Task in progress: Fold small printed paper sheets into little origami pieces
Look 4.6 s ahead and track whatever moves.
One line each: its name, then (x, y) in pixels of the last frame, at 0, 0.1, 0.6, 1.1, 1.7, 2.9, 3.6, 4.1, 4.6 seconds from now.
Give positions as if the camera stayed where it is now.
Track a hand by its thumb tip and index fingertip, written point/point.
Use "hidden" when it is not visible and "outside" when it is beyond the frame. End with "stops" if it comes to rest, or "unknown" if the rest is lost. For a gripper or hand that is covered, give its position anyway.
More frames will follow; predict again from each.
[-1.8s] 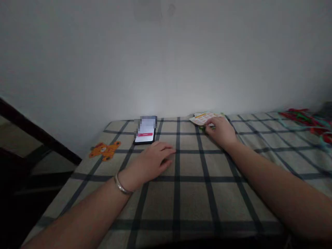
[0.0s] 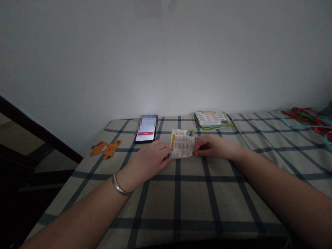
small printed green and white paper sheet: (183, 144) (182, 144) (179, 144) (181, 154) (189, 163) (188, 158) (189, 159) (188, 160) (191, 159)
left hand: (170, 158)/(171, 156) (170, 157)/(170, 157) (173, 157)/(171, 159) (175, 163)/(179, 152) (174, 163)/(179, 152) (176, 161)/(183, 157) (176, 163)/(183, 157) (176, 164)/(183, 158) (179, 167)/(184, 158)
right hand: (196, 155)/(194, 156) (196, 156)/(194, 157) (190, 158)/(189, 159) (197, 165)/(192, 168) (200, 167)/(198, 171) (190, 148)/(191, 149) (188, 148)/(189, 147) (187, 151)/(186, 147) (197, 153)/(198, 152)

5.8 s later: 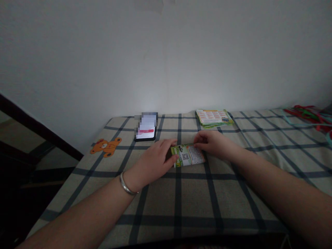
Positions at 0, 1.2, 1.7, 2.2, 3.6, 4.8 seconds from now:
small printed green and white paper sheet: (188, 155) (175, 148) (177, 147) (178, 146) (182, 151) (181, 152)
left hand: (176, 156)/(177, 143) (163, 138)/(166, 134) (166, 142)/(168, 132) (168, 140)/(169, 135) (171, 147)/(173, 144) (171, 149)/(173, 149)
right hand: (197, 146)/(196, 147) (186, 147)/(186, 141) (188, 141)/(185, 138) (189, 140)/(186, 136) (190, 144)/(188, 143) (187, 145)/(182, 146)

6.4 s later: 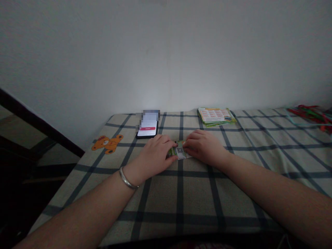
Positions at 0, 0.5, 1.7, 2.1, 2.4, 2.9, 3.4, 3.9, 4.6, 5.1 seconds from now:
left hand: (177, 158)/(176, 148) (176, 157)/(175, 147) (173, 158)/(179, 162) (171, 157)/(180, 162) (170, 157)/(176, 164) (167, 157)/(173, 165) (165, 156)/(169, 166) (167, 157)/(169, 166) (175, 160)/(178, 156) (178, 155)/(175, 156)
right hand: (186, 149)/(185, 148) (189, 160)/(181, 161) (189, 161)/(182, 163) (191, 160)/(184, 162) (193, 158)/(186, 162) (197, 157)/(191, 162) (202, 155)/(195, 161) (210, 152)/(202, 160) (192, 157)/(188, 154) (189, 154)/(188, 154)

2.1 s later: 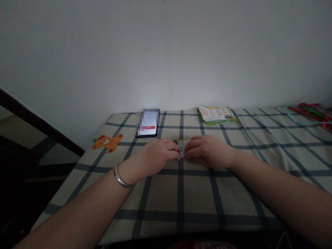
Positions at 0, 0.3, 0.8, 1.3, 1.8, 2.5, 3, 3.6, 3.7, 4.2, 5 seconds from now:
left hand: (172, 156)/(181, 161) (170, 156)/(177, 162) (168, 155)/(174, 164) (166, 155)/(170, 164) (167, 156)/(170, 164) (176, 159)/(179, 155) (179, 154)/(176, 155) (179, 149)/(179, 151) (180, 149)/(179, 151) (177, 148)/(178, 150) (177, 148)/(175, 147)
right hand: (192, 158)/(185, 161) (194, 157)/(186, 161) (198, 155)/(192, 161) (203, 154)/(196, 159) (212, 151)/(203, 159) (193, 156)/(189, 152) (189, 153)/(188, 152) (186, 151)/(185, 153) (186, 151)/(185, 153) (191, 150)/(190, 152) (195, 148)/(193, 149)

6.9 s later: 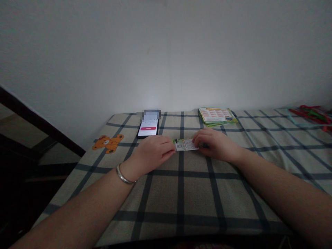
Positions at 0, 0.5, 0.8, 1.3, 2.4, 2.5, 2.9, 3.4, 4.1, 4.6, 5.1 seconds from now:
small printed green and white paper sheet: (185, 145) (185, 150) (184, 150) (184, 154) (184, 155) (184, 155) (185, 154) (184, 155) (181, 149) stops
left hand: (174, 151)/(173, 151) (170, 150)/(174, 154) (171, 151)/(174, 151) (173, 153)/(176, 153) (176, 152)/(179, 148) (176, 152)/(179, 149) (179, 152)/(179, 149) (180, 151)/(180, 152) (173, 148)/(175, 149) (174, 146)/(174, 145) (176, 147)/(175, 145)
right hand: (199, 148)/(196, 149) (203, 158)/(197, 159) (197, 159)/(192, 159) (191, 157)/(188, 157) (187, 152)/(183, 150) (186, 151)/(184, 149) (186, 149)/(186, 147) (186, 150)/(185, 147) (187, 146)/(190, 143) (186, 146)/(187, 145) (188, 144)/(185, 144)

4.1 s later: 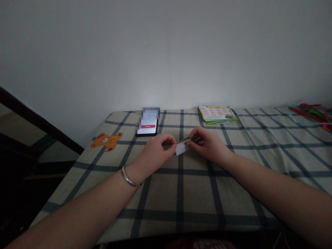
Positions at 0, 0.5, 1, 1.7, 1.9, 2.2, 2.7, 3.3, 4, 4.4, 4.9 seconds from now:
left hand: (174, 146)/(175, 147) (175, 144)/(175, 143) (177, 145)/(176, 143) (176, 143)/(176, 136) (177, 144)/(177, 139) (176, 143)/(177, 139) (179, 145)/(178, 141) (177, 144)/(179, 143) (175, 142)/(174, 142) (175, 142)/(176, 143) (177, 142)/(178, 142)

